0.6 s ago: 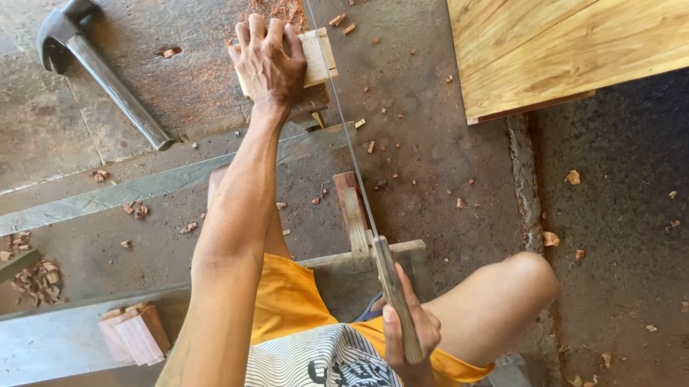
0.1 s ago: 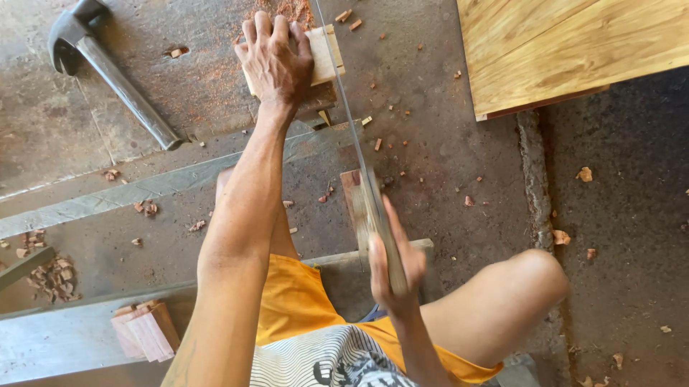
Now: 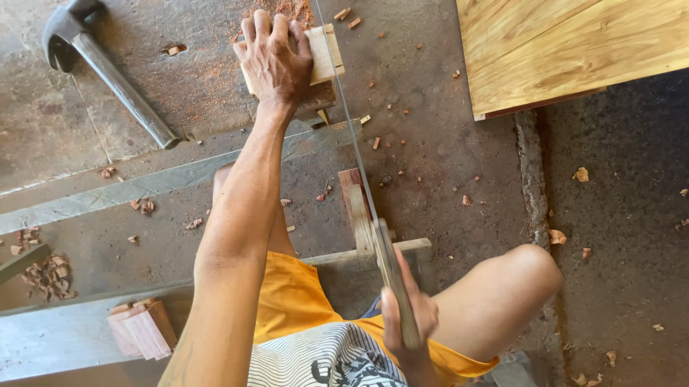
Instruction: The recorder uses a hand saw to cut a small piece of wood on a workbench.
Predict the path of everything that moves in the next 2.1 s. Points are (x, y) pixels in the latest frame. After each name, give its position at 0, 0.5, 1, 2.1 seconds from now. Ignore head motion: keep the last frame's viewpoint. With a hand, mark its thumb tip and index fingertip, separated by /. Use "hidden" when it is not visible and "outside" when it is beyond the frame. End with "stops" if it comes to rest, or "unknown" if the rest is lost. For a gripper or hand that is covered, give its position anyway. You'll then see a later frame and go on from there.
hand saw with wooden handle: (369, 199) (361, 163) (356, 136) (353, 128)
right hand: (390, 291)/(398, 261) (378, 245)/(391, 211) (369, 203)/(378, 170) (365, 204)/(378, 169)

